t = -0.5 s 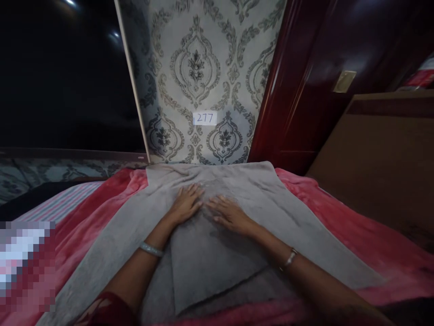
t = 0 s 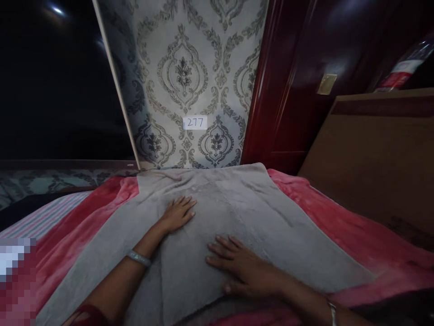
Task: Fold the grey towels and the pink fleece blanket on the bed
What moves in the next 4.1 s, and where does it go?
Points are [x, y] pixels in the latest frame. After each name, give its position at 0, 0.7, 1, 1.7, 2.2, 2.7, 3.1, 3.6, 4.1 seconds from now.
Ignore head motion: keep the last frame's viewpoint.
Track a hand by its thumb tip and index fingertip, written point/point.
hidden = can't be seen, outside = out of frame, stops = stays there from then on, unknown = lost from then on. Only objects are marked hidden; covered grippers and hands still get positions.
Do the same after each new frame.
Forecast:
small folded grey towel: [205, 254] [205, 254] [205, 254] [205, 254] [208, 242] [198, 258] [195, 274] [184, 266] [411, 322]
left hand: [194, 210]/[197, 201] [215, 196]/[220, 191] [215, 196]/[220, 190] [165, 230]/[165, 223] [180, 232]/[184, 228] [166, 240]/[173, 233] [159, 252]/[166, 246] unknown
right hand: [222, 289]/[206, 257] [227, 241]/[219, 220] [249, 281]/[235, 249] [235, 212]/[233, 200] [230, 215]/[227, 207] [229, 222]/[228, 219] [226, 228]/[224, 222] [225, 227]/[222, 236] outside

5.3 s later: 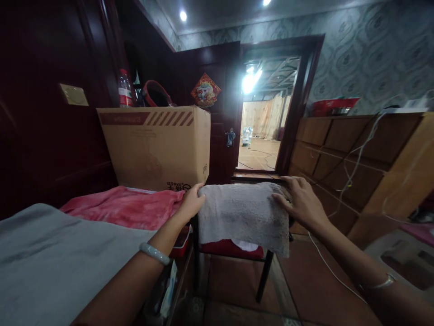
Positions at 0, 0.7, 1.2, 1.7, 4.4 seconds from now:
small folded grey towel: [243, 214] [242, 210] [224, 223] hidden hidden
left hand: [205, 198]/[206, 186] [222, 209]/[224, 186] outside/[72, 290] unknown
right hand: [272, 193]/[278, 179] [258, 209]/[261, 189] unknown

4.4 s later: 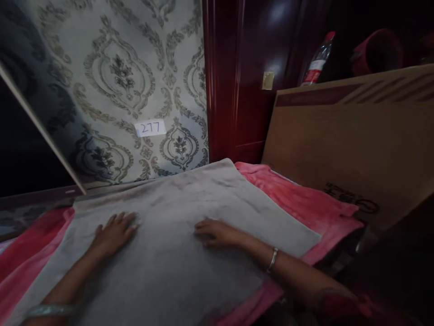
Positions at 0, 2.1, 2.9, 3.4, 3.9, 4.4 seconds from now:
large grey towel: [170, 235] [185, 224] [173, 223] [174, 226] [182, 222] [180, 226]
left hand: [138, 227]/[139, 216] [70, 236]/[63, 238] [106, 226]/[105, 229] [102, 228]/[100, 230] [98, 228]/[100, 231] [109, 232]/[100, 238]
right hand: [202, 244]/[192, 232] [244, 176]/[243, 175] [228, 185]/[226, 187] [224, 189]/[223, 192] [225, 183]/[226, 185] [220, 194]/[223, 192]

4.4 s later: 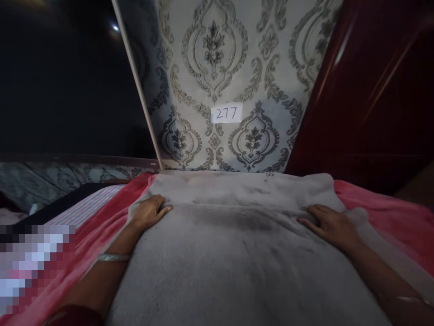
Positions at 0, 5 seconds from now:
large grey towel: [237, 244] [234, 289]
right hand: [298, 218]/[303, 216] [395, 244]/[404, 252]

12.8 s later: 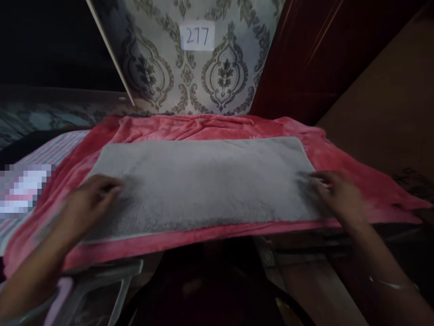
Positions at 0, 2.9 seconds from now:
right hand: [310, 182]/[307, 178] [263, 158]/[262, 148]

